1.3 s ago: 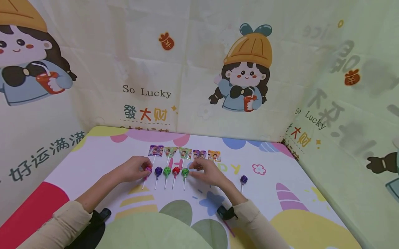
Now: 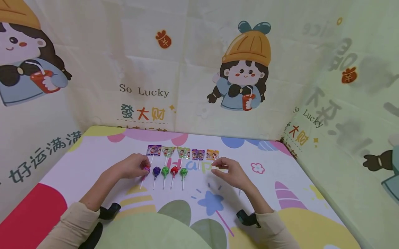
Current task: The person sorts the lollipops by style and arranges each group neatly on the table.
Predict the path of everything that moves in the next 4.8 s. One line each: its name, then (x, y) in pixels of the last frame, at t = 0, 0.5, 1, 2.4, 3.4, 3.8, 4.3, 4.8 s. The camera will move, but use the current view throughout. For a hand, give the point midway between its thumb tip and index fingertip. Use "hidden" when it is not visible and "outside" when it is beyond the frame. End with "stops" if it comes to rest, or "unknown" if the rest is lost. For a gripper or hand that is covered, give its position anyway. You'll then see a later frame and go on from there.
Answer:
dark purple round lollipop: (243, 180) (243, 180) (243, 180) (242, 180) (241, 180) (239, 178) (236, 175) (226, 174)
right hand: (212, 171) (223, 165) (232, 162) (241, 179) (241, 179) (240, 178) (236, 175) (225, 176)

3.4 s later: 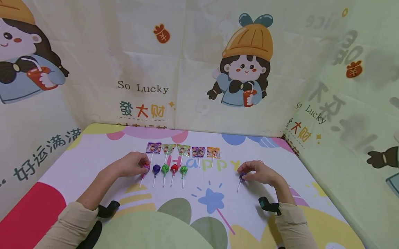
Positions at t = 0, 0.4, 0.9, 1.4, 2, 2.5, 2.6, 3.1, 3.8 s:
dark purple round lollipop: (241, 178) (240, 176) (237, 173) (227, 173) (214, 172) (204, 170) (203, 170) (195, 170) hidden
right hand: (242, 177) (241, 176) (237, 173) (226, 174) (212, 173) (202, 170) (200, 170) (193, 170) unknown

